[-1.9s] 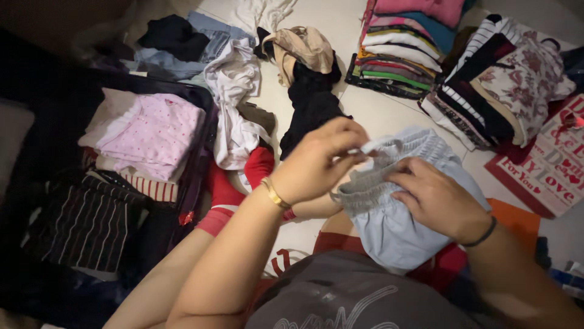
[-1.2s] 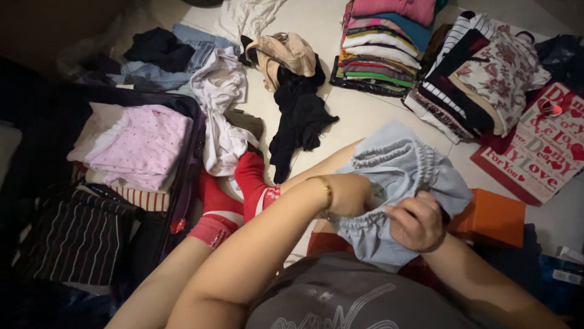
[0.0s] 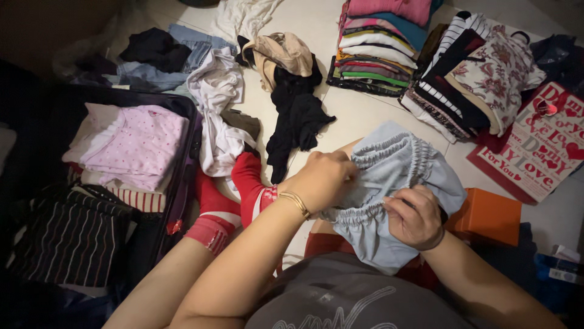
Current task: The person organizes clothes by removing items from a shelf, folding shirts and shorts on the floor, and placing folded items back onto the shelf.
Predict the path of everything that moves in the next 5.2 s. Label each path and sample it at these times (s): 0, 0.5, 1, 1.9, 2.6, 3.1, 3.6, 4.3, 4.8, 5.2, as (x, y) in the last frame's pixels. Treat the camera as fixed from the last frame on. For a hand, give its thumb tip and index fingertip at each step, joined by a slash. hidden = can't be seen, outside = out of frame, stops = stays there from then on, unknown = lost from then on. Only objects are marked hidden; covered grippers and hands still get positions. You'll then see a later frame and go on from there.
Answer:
light blue-gray shorts: (394, 194) (396, 190) (388, 193) (380, 178) (161, 113) (123, 168) (117, 161) (118, 152) (119, 147) (119, 147)
bright white tube top: (216, 79) (216, 79) (216, 79) (216, 79) (216, 79) (216, 79) (216, 79) (216, 79) (210, 91) (208, 80)
left hand: (353, 184)/(355, 178) (360, 205)/(361, 202) (353, 217)/(331, 149) (312, 173)/(305, 147) (127, 146)/(123, 127) (108, 184)/(98, 181) (94, 178)/(73, 185) (125, 157)/(112, 145) (135, 148)/(129, 131) (164, 132)/(154, 117)
right hand: (385, 197)/(388, 198) (385, 199)/(382, 199) (396, 180)/(423, 136) (402, 147)/(384, 129) (168, 78)/(157, 62) (146, 154)/(137, 144) (135, 146)/(126, 136) (206, 98)/(195, 78) (207, 105)/(198, 98) (212, 84)/(210, 72)

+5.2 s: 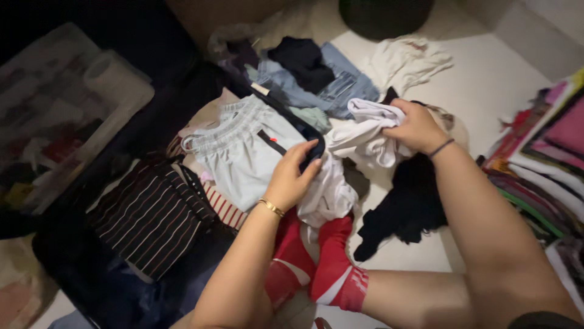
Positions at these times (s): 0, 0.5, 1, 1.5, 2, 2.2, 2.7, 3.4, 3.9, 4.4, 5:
bright white tube top: (374, 119) (532, 307) outside outside outside outside outside hidden hidden hidden hidden
white gathered bandeau top: (351, 144) (512, 297) outside outside outside outside outside outside outside hidden outside
left hand: (321, 166)/(317, 143) (426, 226)/(432, 216) (474, 296)/(471, 244) outside outside outside outside outside outside/(541, 279) outside outside
right hand: (383, 131)/(387, 116) (551, 278)/(499, 231) outside outside outside outside outside outside outside outside outside

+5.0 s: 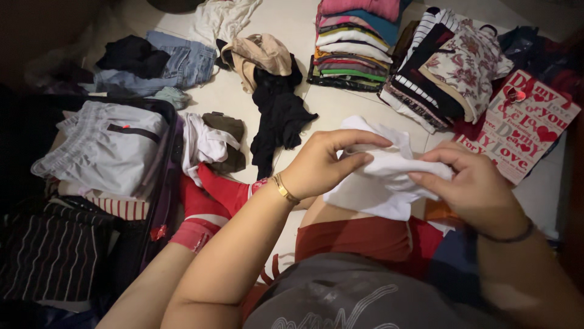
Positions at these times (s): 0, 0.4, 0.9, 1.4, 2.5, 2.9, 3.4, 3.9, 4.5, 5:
white gathered bandeau top: (397, 164) (378, 174) (375, 168) (364, 163) (346, 171) (346, 171) (346, 171) (346, 171) (346, 171) (359, 164)
pale lilac-white tube top: (204, 144) (204, 144) (204, 144) (204, 144) (190, 117) (184, 128) (179, 178) (208, 146) (253, 133) (234, 155)
left hand: (369, 160)/(387, 142) (351, 149)/(349, 121) (371, 184)/(376, 158) (362, 201)/(365, 157) (187, 128)/(179, 129) (203, 119)/(208, 113) (217, 129)/(235, 131) (210, 116)/(224, 109) (248, 119)/(246, 90) (256, 131)/(249, 122)
right hand: (414, 177)/(414, 166) (394, 158)/(388, 148) (390, 160)/(392, 144) (376, 176)/(377, 144) (334, 153)/(329, 139) (281, 145)/(277, 127) (262, 153)/(254, 105) (316, 132)/(293, 133) (330, 108)/(332, 105) (348, 174)/(352, 155)

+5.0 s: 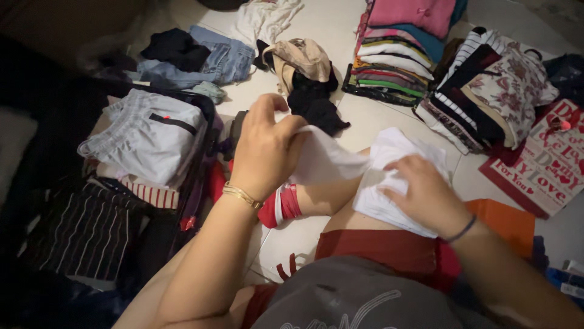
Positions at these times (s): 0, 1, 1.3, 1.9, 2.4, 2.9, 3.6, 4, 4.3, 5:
white gathered bandeau top: (401, 178) (412, 183) (408, 180) (408, 177) (457, 127) (377, 146) (289, 151) stops
pale lilac-white tube top: (324, 160) (224, 149) (211, 154) (230, 158) (226, 158) (213, 159) (213, 155) (310, 130) (361, 151) (449, 98)
left hand: (304, 135)/(300, 126) (197, 138)/(192, 139) (183, 142)/(179, 144) (203, 149)/(198, 150) (196, 151)/(192, 152) (180, 155)/(178, 156) (191, 152)/(191, 152) (319, 165)/(313, 150) (338, 133)/(320, 84) (387, 114)/(401, 97)
right hand: (383, 186)/(388, 168) (426, 177)/(420, 165) (430, 183)/(419, 178) (409, 216)/(393, 184) (496, 121)/(483, 106) (405, 125)/(383, 121) (290, 181)/(283, 162) (305, 122)/(301, 140) (366, 148)/(359, 151) (505, 144)/(497, 131)

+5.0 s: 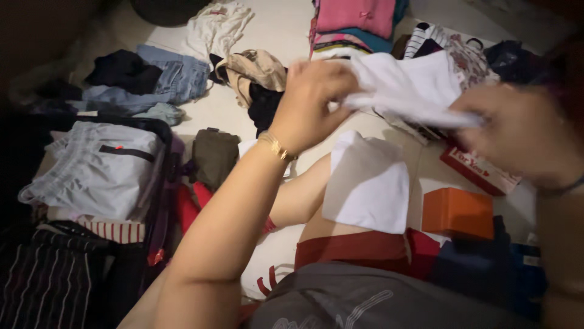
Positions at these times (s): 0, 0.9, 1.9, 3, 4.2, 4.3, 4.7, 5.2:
pale lilac-white tube top: (406, 90) (374, 182) stops
folded olive green garment: (215, 157) (215, 157) (215, 157) (208, 152) (229, 105) (236, 112) stops
off-white folded garment: hidden hidden hidden hidden (207, 142) (207, 142) (211, 142) (193, 140)
left hand: (347, 112)/(358, 95) (325, 217)/(329, 214) (368, 215)/(375, 177) (220, 179)/(225, 153) (248, 124)/(238, 106) (256, 141)/(251, 125) (227, 156)/(204, 149) (195, 151)/(194, 153)
right hand: (462, 131)/(453, 118) (397, 229)/(402, 233) (367, 181)/(371, 149) (282, 188)/(276, 174) (282, 181)/(281, 175) stops

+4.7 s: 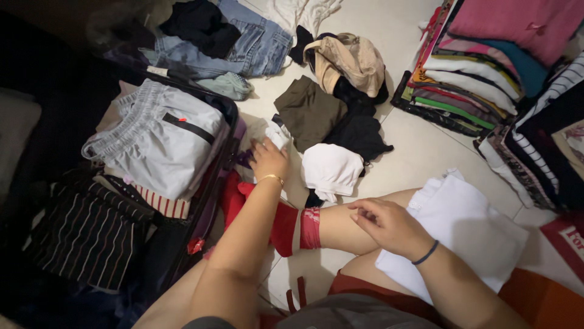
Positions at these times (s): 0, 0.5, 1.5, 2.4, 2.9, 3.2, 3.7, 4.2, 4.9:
off-white folded garment: (276, 139) (259, 136) (262, 125) (380, 169) (485, 216) (529, 225) outside outside outside
left hand: (286, 151)/(263, 136) (255, 141)/(252, 141) (226, 126)/(247, 109) (365, 173)/(375, 150) (446, 217)/(458, 207) (437, 229)/(446, 221) (418, 223)/(423, 217) (390, 201)/(394, 195) (325, 203)/(325, 193)
right hand: (355, 217)/(351, 207) (353, 219)/(350, 209) (354, 224)/(351, 214) (429, 215)/(389, 187) (558, 264)/(541, 215) outside outside outside (368, 138)/(373, 131)

